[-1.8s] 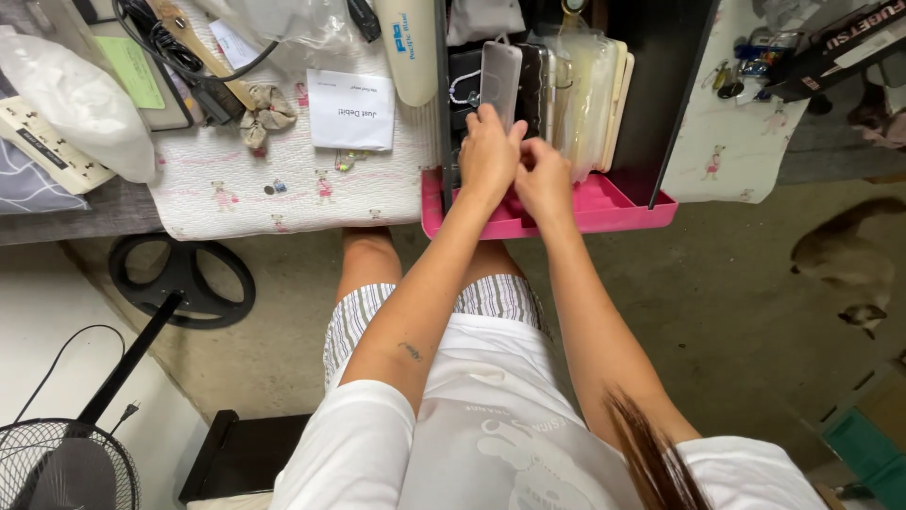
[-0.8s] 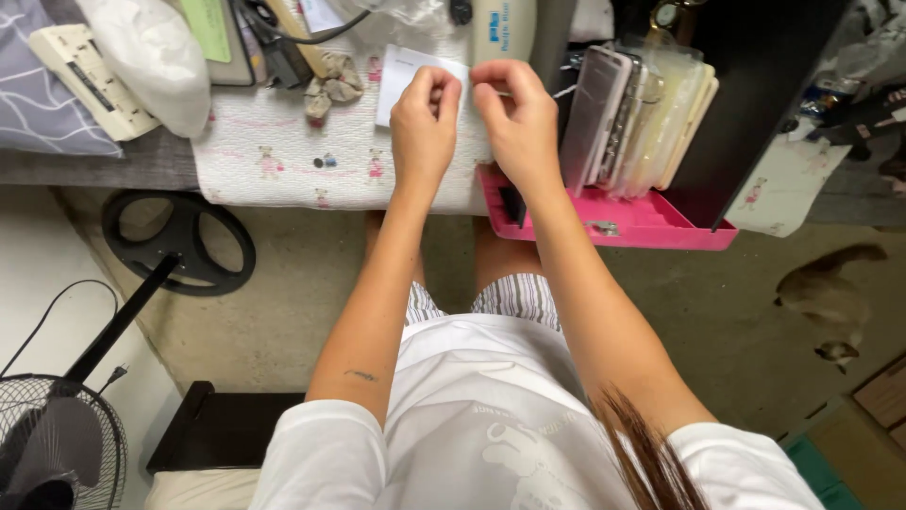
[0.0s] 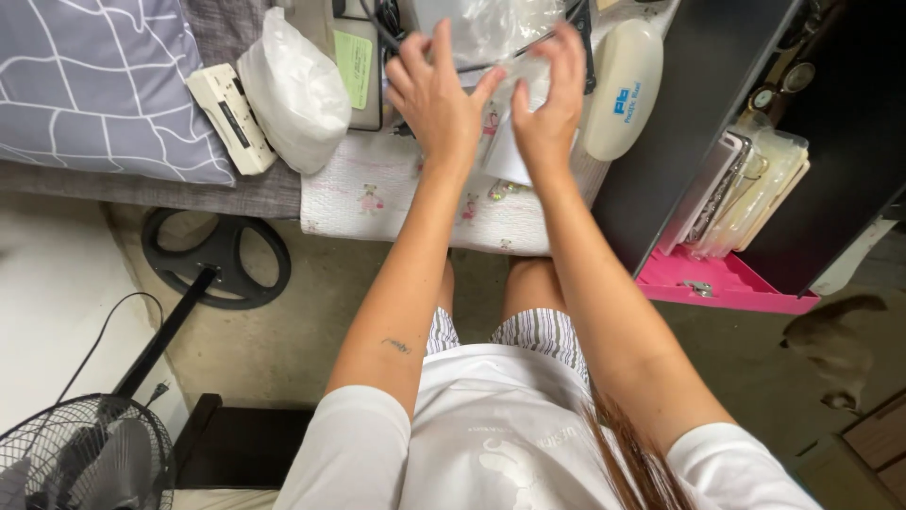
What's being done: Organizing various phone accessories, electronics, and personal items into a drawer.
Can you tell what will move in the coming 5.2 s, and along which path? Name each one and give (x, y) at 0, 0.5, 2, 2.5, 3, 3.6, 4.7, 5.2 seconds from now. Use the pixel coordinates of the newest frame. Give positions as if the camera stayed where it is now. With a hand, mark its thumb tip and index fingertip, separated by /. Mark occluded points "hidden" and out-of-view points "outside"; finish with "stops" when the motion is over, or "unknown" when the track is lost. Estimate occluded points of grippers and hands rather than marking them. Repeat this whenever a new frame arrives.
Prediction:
large clear plastic wrapper: (488, 23) (488, 23) outside (789, 120) (866, 212) (796, 216) stops
small clear plastic wrapper: (531, 78) (522, 27) (619, 69) (837, 179) (853, 246) (782, 248) stops
left hand: (503, 75)/(442, 22) (491, 81)/(452, 47) outside (828, 169)/(781, 134) (904, 261)/(861, 213) (840, 234)/(838, 214) (513, 217)/(508, 215) (377, 136)/(359, 130)
right hand: (517, 84)/(523, 64) (493, 35)/(520, 3) (629, 105)/(603, 99) (813, 254)/(853, 166) (868, 244)/(853, 226) (903, 217)/(893, 208) (572, 234)/(560, 229) (462, 131)/(453, 130)

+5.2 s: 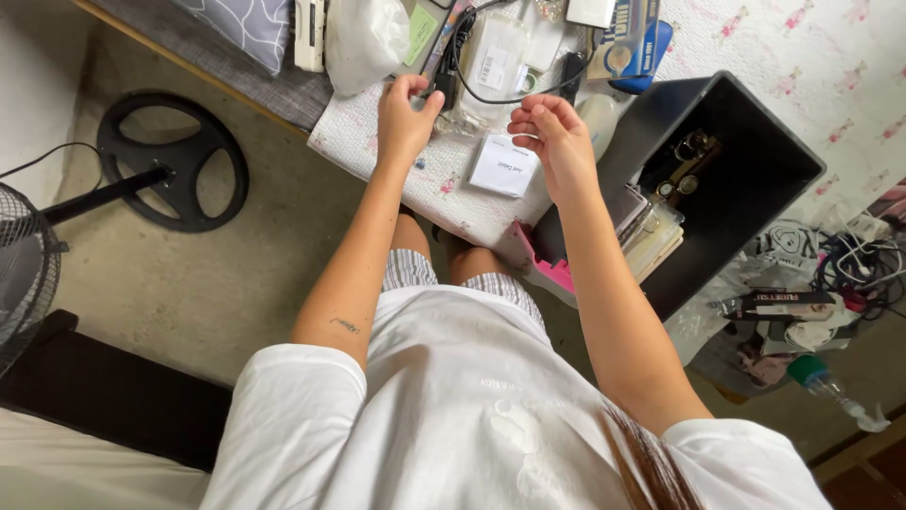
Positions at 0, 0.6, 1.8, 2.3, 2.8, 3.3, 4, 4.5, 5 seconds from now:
phone case in barcoded plastic sleeve: (494, 68) (494, 49) (450, 30) (446, 33) (445, 14) outside outside outside outside
black-rimmed phone case with green label: (422, 34) (422, 34) (422, 34) (422, 34) (422, 34) (419, 25) (414, 11) (414, 31) (372, 20)
left hand: (440, 93)/(425, 82) (410, 55)/(403, 4) outside outside outside outside outside outside outside
right hand: (537, 102)/(528, 99) (495, 64)/(526, 49) (458, 38)/(460, 36) (457, 34)/(457, 35) (452, 18)/(457, 27) (426, 15)/(433, 7) outside (422, 26)/(440, 13) (372, 14)/outside

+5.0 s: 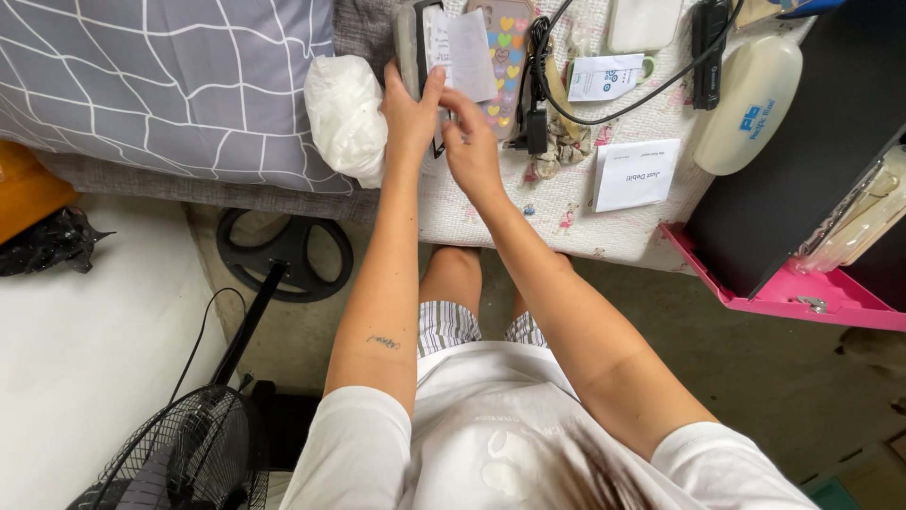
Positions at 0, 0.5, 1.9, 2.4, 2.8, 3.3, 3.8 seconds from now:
phone case in barcoded plastic sleeve: (408, 45) (398, 62) (401, 88) (399, 84) (399, 80) (397, 79) (396, 56)
black-rimmed phone case with green label: (429, 78) (435, 94) (439, 101) (440, 99) (441, 99) (442, 98) (430, 91)
folded handwritten paper note: (462, 54) (470, 60) (480, 77) (482, 75) (477, 76) (472, 75) (440, 81)
left hand: (440, 69)/(403, 54) (427, 86)/(415, 67) (432, 95)/(425, 74) (430, 96)/(428, 76) (430, 97)/(426, 72) (428, 101)/(425, 70) (435, 83)/(414, 66)
right hand: (445, 125)/(437, 97) (506, 72)/(504, 72) (516, 84)/(515, 79) (522, 84)/(520, 81) (512, 89)/(511, 83) (510, 86)/(513, 58) (498, 104)/(503, 82)

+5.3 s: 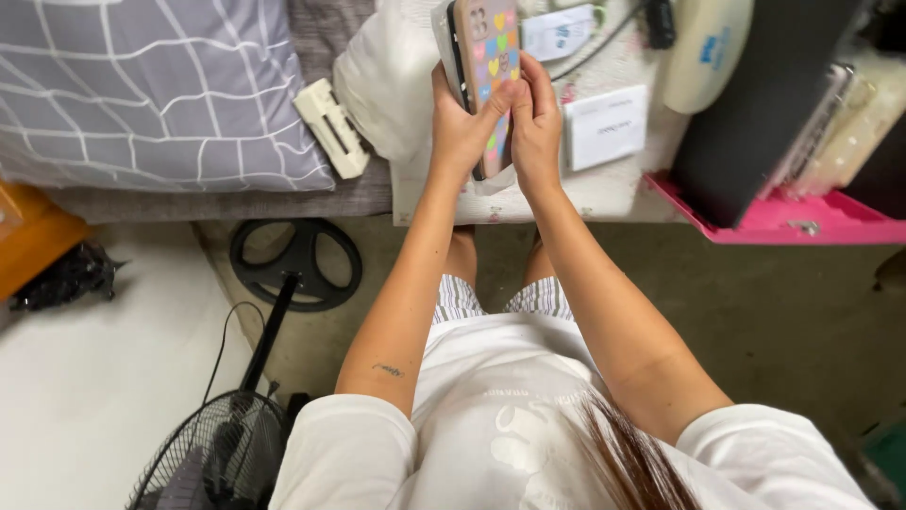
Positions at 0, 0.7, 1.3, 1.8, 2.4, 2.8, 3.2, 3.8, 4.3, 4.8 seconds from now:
phone case in barcoded plastic sleeve: (447, 50) (798, 122) (734, 124) (768, 145) (768, 145) (768, 145) hidden hidden hidden hidden
smoky clear phone case: (442, 50) (791, 121) (724, 123) (754, 145) (754, 145) (754, 145) hidden hidden hidden hidden
black-rimmed phone case with green label: (462, 71) (815, 133) (749, 129) (826, 136) hidden hidden hidden hidden hidden hidden
phone case with colorful hearts: (491, 78) (831, 129) (760, 139) (776, 147) stops
frosted glasses case with blue logo: (708, 45) (708, 45) (708, 45) (708, 45) (659, 49) (672, 77) outside outside (794, 2) (794, 2)
left hand: (512, 86)/(464, 56) (852, 185)/(798, 140) (760, 164)/(711, 135) (807, 184)/(802, 148) (653, 109)/(651, 102) (661, 99)/(649, 87) outside (827, 59)/(856, 0) outside outside
right hand: (518, 82)/(518, 55) (819, 160)/(820, 138) (793, 183)/(780, 171) (825, 166)/(827, 151) (638, 86)/(686, 37) (644, 93)/(708, 57) outside (802, 31)/outside outside/(905, 10) outside

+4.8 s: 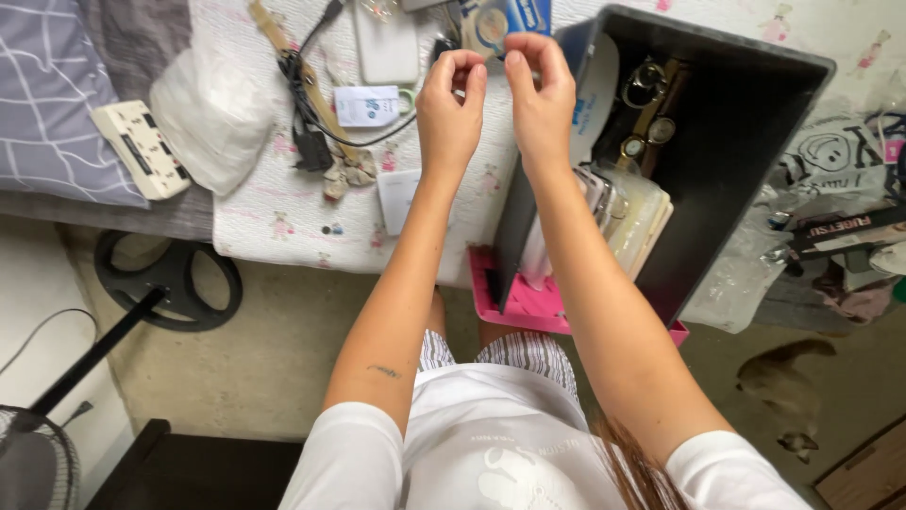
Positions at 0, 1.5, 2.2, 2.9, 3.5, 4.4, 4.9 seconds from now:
gray external drive with black cable: hidden (623, 92) (684, 156) (663, 129) (656, 128) (666, 104) (666, 104)
left hand: (482, 63)/(478, 60) (576, 55)/(611, 13) (693, 114)/(706, 104) (640, 114)/(646, 112) (631, 120)/(627, 112) (709, 183)/(727, 160) (485, 148)/(485, 145)
right hand: (514, 51)/(509, 42) (632, 135)/(634, 111) (678, 183)/(683, 170) (685, 129)/(686, 104) (659, 154)/(676, 138) (688, 158)/(699, 137) (549, 145)/(540, 134)

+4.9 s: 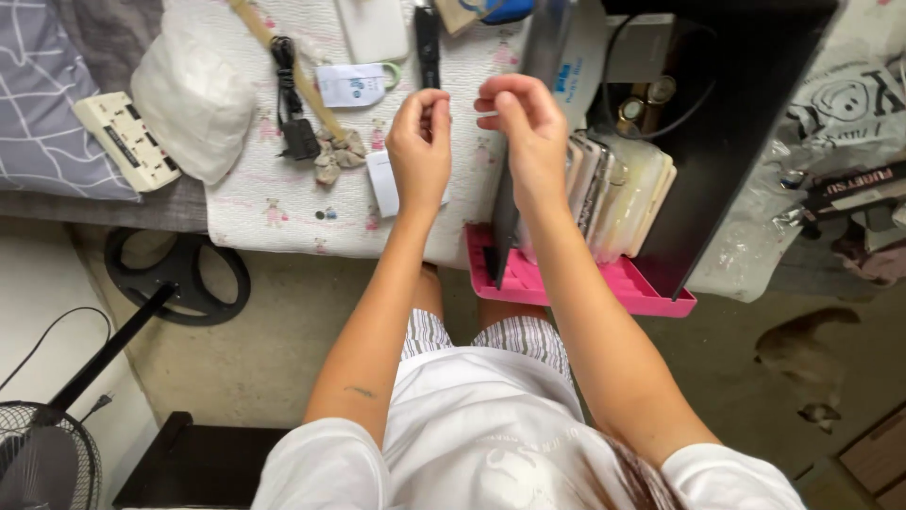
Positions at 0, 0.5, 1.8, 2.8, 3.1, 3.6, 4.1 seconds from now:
black flashlight: (428, 48) (443, 30) (523, 197) hidden hidden hidden hidden
small white leaflet with blue logo: (350, 85) (378, 63) (443, 187) (498, 210) (539, 212) (519, 195) (468, 193)
mint green plastic phone stand: (389, 75) (399, 56) (450, 166) (514, 197) (563, 196) (572, 217) (568, 218)
left hand: (445, 98)/(446, 96) (348, 72)/(339, 34) (470, 222)/(461, 212) (507, 251)/(515, 234) (544, 245)/(549, 227) (538, 229)/(526, 212) (477, 216)/(484, 210)
right hand: (509, 89)/(500, 78) (409, 60)/(442, 30) (520, 225)/(513, 217) (575, 243)/(544, 226) (563, 268)/(570, 239) (571, 251)/(574, 244) (570, 239)/(553, 229)

